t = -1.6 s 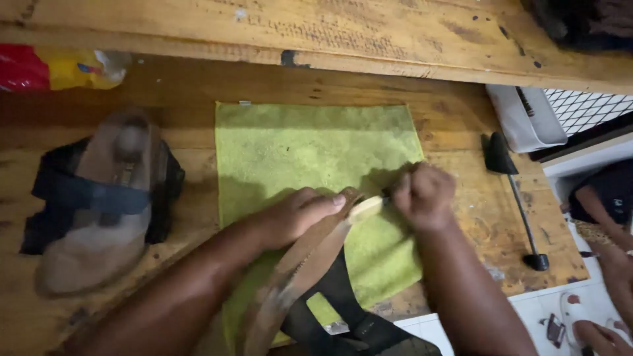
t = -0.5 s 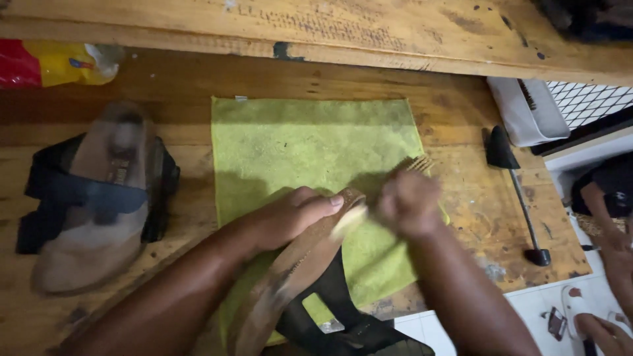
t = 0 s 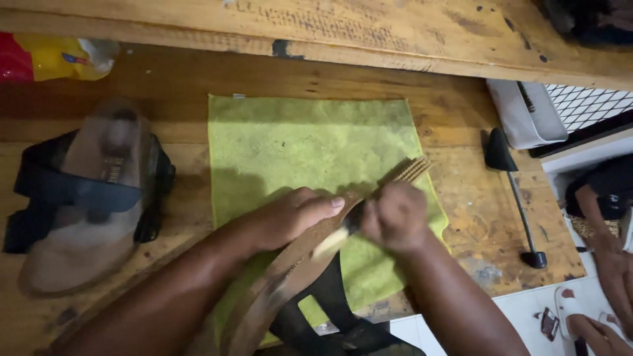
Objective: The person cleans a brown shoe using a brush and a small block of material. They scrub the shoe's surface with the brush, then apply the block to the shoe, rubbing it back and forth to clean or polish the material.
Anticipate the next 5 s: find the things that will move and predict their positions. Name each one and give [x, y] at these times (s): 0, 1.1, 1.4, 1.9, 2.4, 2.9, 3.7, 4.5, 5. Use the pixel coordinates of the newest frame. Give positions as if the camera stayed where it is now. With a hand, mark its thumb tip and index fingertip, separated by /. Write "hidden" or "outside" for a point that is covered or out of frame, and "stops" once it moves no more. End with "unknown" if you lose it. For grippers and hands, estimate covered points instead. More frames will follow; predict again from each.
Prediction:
brown sandal with black straps: [292, 279] [305, 268] [304, 269] [303, 268] [303, 263] [309, 257] [300, 261] stops
black-handled brush with cream head: [346, 230] [385, 144] [377, 151] stops
small wooden block brush: [407, 172] [407, 172] [407, 172] [407, 172] [407, 172] [445, 184] [404, 202] [415, 181] [407, 181]
left hand: [335, 199]/[323, 234] [340, 194]/[331, 228] [340, 196]/[327, 230] [339, 198]/[332, 231] [342, 192]/[345, 225] [344, 190]/[344, 219] [340, 179]/[345, 207] [338, 179]/[341, 208] [327, 178]/[335, 202]
right hand: [370, 205]/[384, 219] [400, 156]/[407, 141] [396, 158]/[394, 148] [407, 149]/[419, 130] [422, 155]/[456, 143] [390, 193]/[427, 158] [368, 221]/[396, 170] [399, 191]/[409, 164] [393, 184]/[399, 160]

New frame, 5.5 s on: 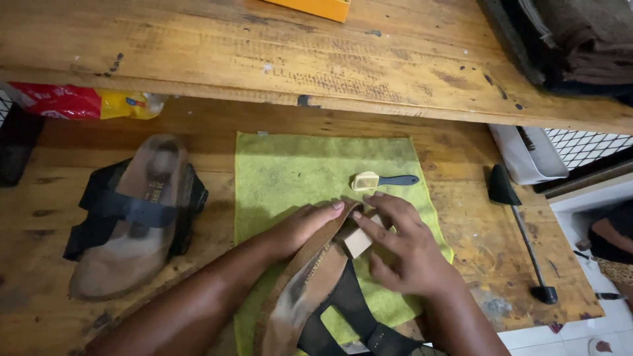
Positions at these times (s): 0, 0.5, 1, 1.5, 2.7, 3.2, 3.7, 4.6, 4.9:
brown sandal with black straps: [309, 279] [311, 279] [313, 281] [320, 277] [309, 297] [308, 294] [313, 287] [310, 289] [321, 276]
black-handled brush with cream head: [383, 181] [383, 181] [383, 181] [383, 181] [383, 181] [383, 181] [383, 181] [372, 174] [370, 175]
small wooden block brush: [362, 235] [355, 253] [353, 254] [389, 203] [458, 246] [399, 151] [389, 164] [399, 154] [399, 154]
left hand: [342, 205]/[359, 221] [344, 204]/[363, 213] [351, 213]/[353, 240] [343, 211]/[345, 235] [350, 217]/[347, 245] [353, 212]/[351, 244] [352, 212]/[353, 241] [338, 219]/[343, 199] [425, 289]/[430, 269]
right hand: [372, 252]/[357, 217] [347, 279]/[356, 232] [350, 264]/[358, 239] [379, 207]/[396, 192] [446, 248]/[462, 227] [389, 157]/[398, 143] [378, 167]/[383, 159] [369, 184]/[367, 181] [370, 185]/[367, 179]

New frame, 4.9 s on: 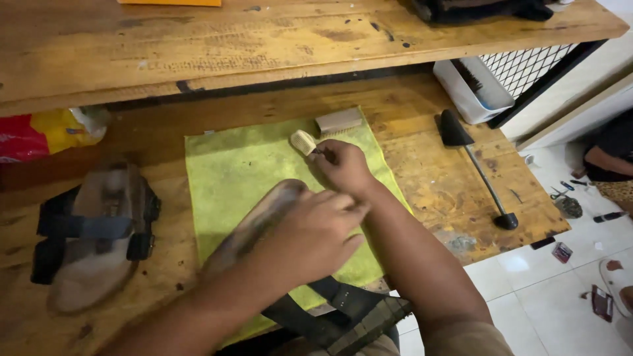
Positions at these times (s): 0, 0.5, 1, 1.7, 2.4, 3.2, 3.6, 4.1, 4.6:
brown sandal with black straps: [252, 237] [252, 237] [252, 237] [252, 237] [252, 237] [244, 262] [247, 273] [249, 249] [236, 244]
black-handled brush with cream head: [313, 149] [313, 153] [313, 153] [312, 153] [310, 152] [307, 152] [319, 155] [326, 154] [303, 158]
left hand: [361, 235]/[364, 217] [386, 235]/[384, 219] [384, 229]/[381, 222] [381, 218]/[382, 221] [295, 155]/[282, 160] [258, 210]/[257, 208] [282, 192]/[273, 192] [271, 176]/[288, 184] [273, 177]/[286, 191]
right hand: [316, 159]/[314, 155] [316, 163]/[312, 158] [316, 163]/[314, 159] [315, 162]/[313, 158] [315, 163]/[313, 161] [316, 156]/[314, 150] [330, 154]/[323, 168] [342, 142]/[315, 151] [314, 171]/[308, 148]

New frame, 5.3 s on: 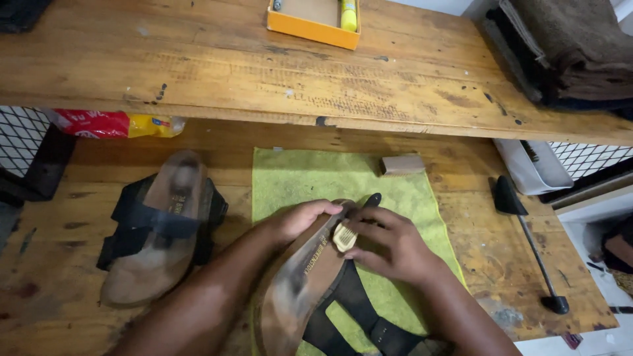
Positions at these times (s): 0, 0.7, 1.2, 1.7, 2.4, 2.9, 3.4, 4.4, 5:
brown sandal with black straps: [307, 277] [314, 277] [319, 279] [320, 278] [319, 278] [325, 276] stops
black-handled brush with cream head: [354, 225] [360, 213] [364, 211] [360, 220] [362, 213] [370, 207] [369, 207] [363, 210] [370, 205]
left hand: [346, 205]/[351, 222] [355, 201]/[351, 226] [358, 207]/[361, 227] [350, 212]/[347, 230] [358, 211]/[356, 228] [357, 213]/[352, 234] [349, 211]/[343, 228] [352, 210]/[352, 223] [356, 209]/[354, 222]
right hand: [344, 252]/[345, 226] [349, 241]/[351, 219] [351, 238]/[356, 222] [342, 250]/[349, 231] [345, 244]/[355, 225] [350, 230]/[364, 223] [350, 236]/[363, 216] [337, 240]/[349, 222] [345, 229]/[358, 213]

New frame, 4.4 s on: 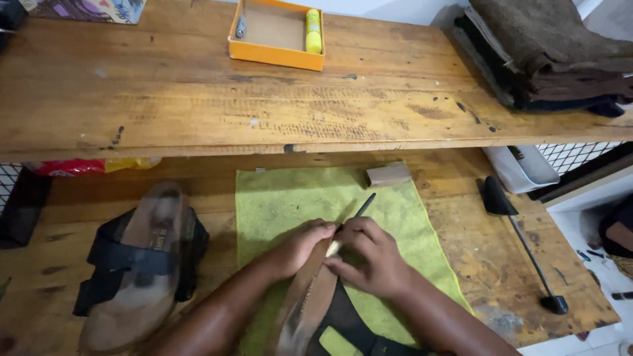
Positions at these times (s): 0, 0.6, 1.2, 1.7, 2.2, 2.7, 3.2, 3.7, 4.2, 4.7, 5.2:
black-handled brush with cream head: [348, 225] [355, 219] [352, 219] [348, 218] [355, 213] [348, 220] [349, 217] [357, 216] [353, 224] [343, 240] [350, 227]
left hand: [338, 226]/[340, 239] [341, 225]/[342, 237] [340, 223]/[345, 237] [339, 223]/[344, 242] [340, 222]/[345, 238] [340, 226]/[344, 240] [340, 225]/[347, 243] [336, 224]/[340, 242] [335, 226]/[337, 242] [332, 226]/[322, 241] [336, 227]/[336, 243]
right hand: [324, 259]/[334, 240] [332, 247]/[344, 229] [338, 240]/[344, 226] [329, 255]/[338, 230] [340, 247]/[349, 223] [329, 257]/[335, 230] [342, 250]/[347, 221] [345, 249]/[354, 222] [337, 260]/[344, 233] [337, 285]/[336, 250] [335, 263]/[342, 237]

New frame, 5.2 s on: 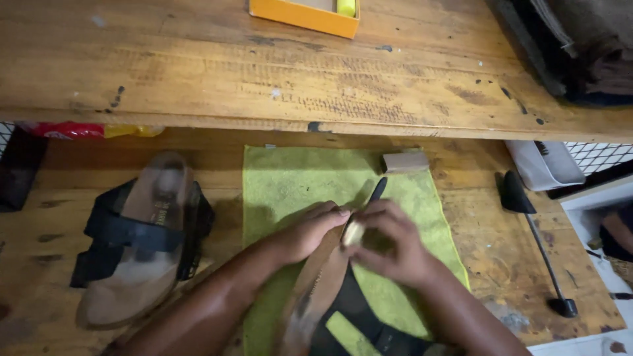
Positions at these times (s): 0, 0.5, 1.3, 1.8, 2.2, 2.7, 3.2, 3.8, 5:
black-handled brush with cream head: [363, 216] [367, 214] [359, 226] [353, 239] [370, 211] [359, 223] [361, 222] [364, 219] [374, 203]
left hand: [349, 215]/[347, 231] [349, 219]/[346, 232] [350, 218]/[346, 231] [348, 217]/[332, 230] [352, 215]/[347, 230] [352, 220]/[345, 233] [352, 216]/[336, 231] [351, 218]/[343, 234] [353, 208]/[353, 228]
right hand: [345, 253]/[354, 225] [350, 247]/[358, 219] [343, 255]/[358, 241] [337, 278]/[344, 247] [350, 237]/[367, 217] [338, 257]/[354, 236] [337, 261]/[351, 236] [336, 253]/[352, 233] [357, 230]/[370, 206]

